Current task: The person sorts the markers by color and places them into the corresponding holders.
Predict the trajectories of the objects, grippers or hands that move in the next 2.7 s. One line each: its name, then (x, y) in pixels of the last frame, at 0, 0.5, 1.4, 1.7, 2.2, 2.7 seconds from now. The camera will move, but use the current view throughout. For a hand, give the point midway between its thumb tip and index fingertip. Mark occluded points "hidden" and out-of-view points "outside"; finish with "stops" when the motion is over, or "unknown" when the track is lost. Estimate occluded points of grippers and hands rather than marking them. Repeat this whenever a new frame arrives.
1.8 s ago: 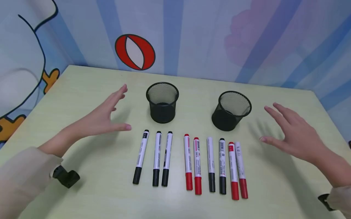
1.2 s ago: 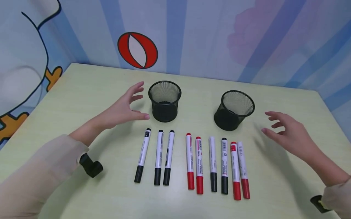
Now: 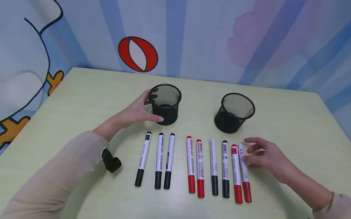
red-capped marker with pale barrel: (245, 173) (245, 173) (249, 173) (253, 171) (253, 159) (248, 139)
right hand: (237, 146) (236, 147) (236, 148) (240, 145) (241, 133) (240, 115)

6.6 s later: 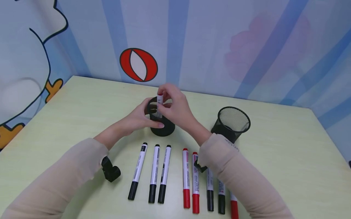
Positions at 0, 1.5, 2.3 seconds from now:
right hand: (160, 100) (161, 100) (173, 106)

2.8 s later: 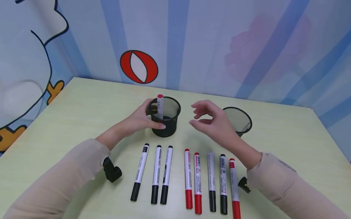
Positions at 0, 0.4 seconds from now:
right hand: (190, 114) (202, 122)

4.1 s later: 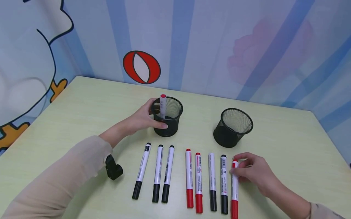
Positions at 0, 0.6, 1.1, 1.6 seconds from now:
red-capped marker with red end band: (235, 189) (237, 189) (238, 181) (238, 167)
right hand: (227, 160) (228, 158) (228, 151) (230, 137)

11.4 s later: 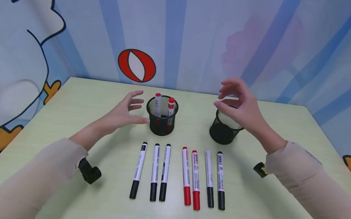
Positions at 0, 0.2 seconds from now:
right hand: (215, 95) (222, 101)

